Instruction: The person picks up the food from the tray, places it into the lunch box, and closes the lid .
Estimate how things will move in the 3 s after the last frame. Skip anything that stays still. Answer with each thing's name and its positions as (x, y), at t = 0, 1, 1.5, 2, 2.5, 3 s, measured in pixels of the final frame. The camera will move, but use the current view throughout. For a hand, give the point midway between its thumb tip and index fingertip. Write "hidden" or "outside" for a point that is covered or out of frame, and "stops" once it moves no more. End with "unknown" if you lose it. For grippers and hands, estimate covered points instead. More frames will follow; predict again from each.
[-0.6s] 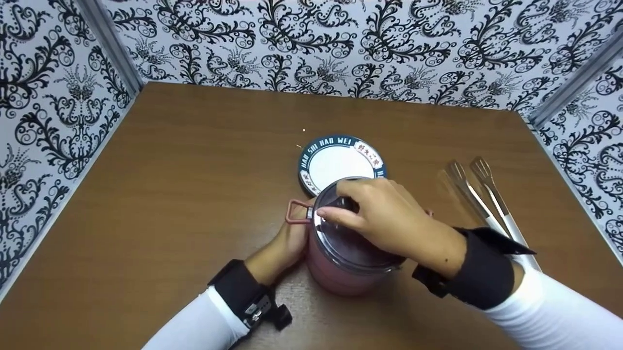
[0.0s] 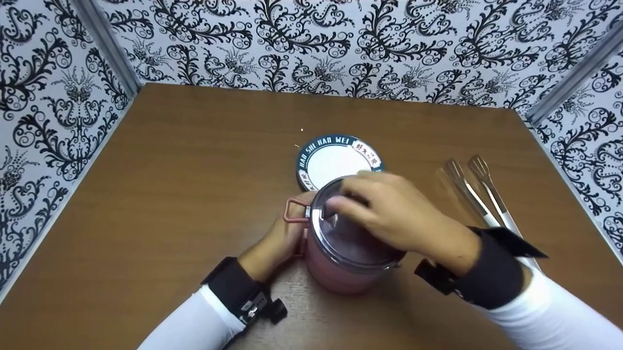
left hand: (322, 195) (336, 187) (346, 182) (341, 186) (341, 191) (342, 191)
right hand: (340, 203) (397, 189) (380, 180) (377, 185) stops

